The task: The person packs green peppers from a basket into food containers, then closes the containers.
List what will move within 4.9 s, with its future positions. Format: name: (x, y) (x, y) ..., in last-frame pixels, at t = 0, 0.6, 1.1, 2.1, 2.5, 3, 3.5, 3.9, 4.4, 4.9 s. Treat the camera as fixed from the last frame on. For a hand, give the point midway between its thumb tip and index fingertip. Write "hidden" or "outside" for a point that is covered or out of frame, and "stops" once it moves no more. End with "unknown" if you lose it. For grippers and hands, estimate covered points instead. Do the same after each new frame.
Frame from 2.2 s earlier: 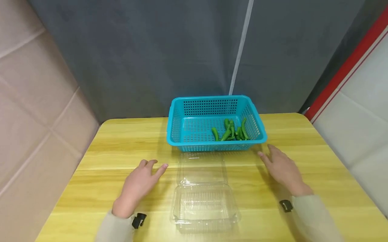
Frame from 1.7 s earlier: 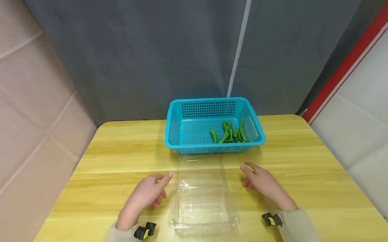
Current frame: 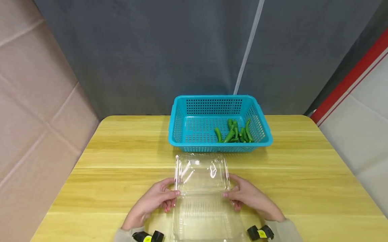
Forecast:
clear plastic clamshell container: (202, 200) (201, 200) (201, 194) (200, 183) (200, 184) (200, 181) (199, 176) (199, 174) (198, 171) (196, 171)
left hand: (179, 189) (178, 188) (177, 180) (176, 179) (177, 179) (175, 174) (175, 174) (175, 173) (173, 170) (176, 159)
right hand: (225, 185) (222, 190) (221, 183) (222, 179) (225, 189) (224, 192) (222, 186) (222, 183) (220, 177) (219, 177)

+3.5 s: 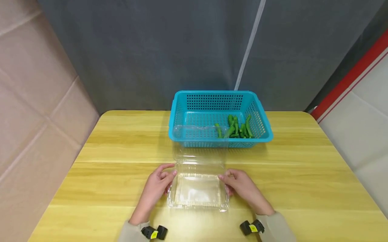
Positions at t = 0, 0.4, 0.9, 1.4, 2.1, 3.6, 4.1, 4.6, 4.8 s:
left hand: (175, 170) (175, 169) (174, 165) (176, 154) stops
right hand: (222, 181) (222, 178) (220, 173) (219, 173) (219, 170) (219, 169) (228, 162) (247, 147) (249, 135)

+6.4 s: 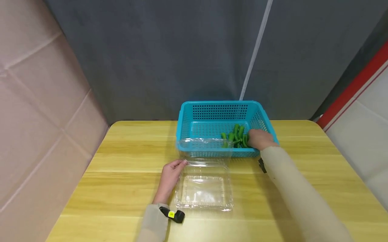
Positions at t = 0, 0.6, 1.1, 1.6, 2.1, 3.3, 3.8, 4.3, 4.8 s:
green pepper: hidden hidden (245, 136) (246, 127) (246, 118) (225, 139) (213, 155) (206, 162) (206, 165)
right hand: (252, 142) (251, 144) (248, 141) (248, 131) (247, 123) (229, 147) (218, 161) (211, 168) (211, 170)

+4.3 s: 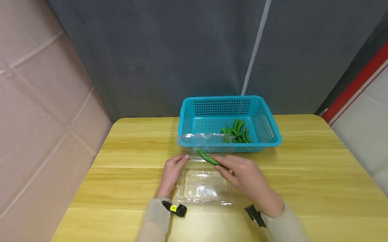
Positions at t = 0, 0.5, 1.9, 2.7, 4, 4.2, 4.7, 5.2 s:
green pepper: (208, 159) (208, 162) (203, 175) (201, 186) (202, 193) (202, 194) stops
right hand: (213, 164) (213, 166) (208, 179) (208, 191) (209, 197) (209, 198) (209, 199) (206, 196)

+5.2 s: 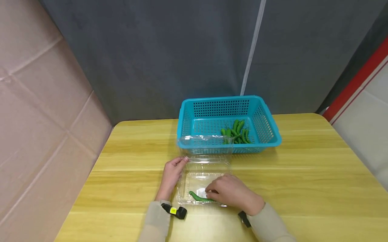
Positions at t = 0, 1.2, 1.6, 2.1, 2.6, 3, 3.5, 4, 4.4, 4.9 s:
right hand: (206, 198) (207, 183) (213, 176) (221, 169) (241, 152) (251, 136) (247, 131) (244, 134) (245, 139) (245, 140)

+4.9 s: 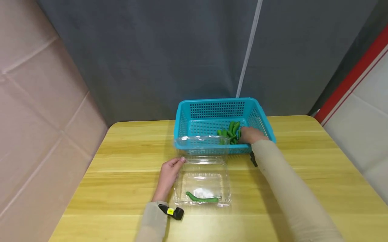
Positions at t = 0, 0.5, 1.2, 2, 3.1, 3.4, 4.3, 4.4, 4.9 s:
green pepper: hidden hidden (242, 133) (248, 127) (251, 113) (253, 111) (251, 113) (251, 114) (251, 117)
right hand: (241, 141) (243, 138) (240, 136) (246, 129) (251, 118) (252, 117) (250, 118) (249, 119) (250, 124)

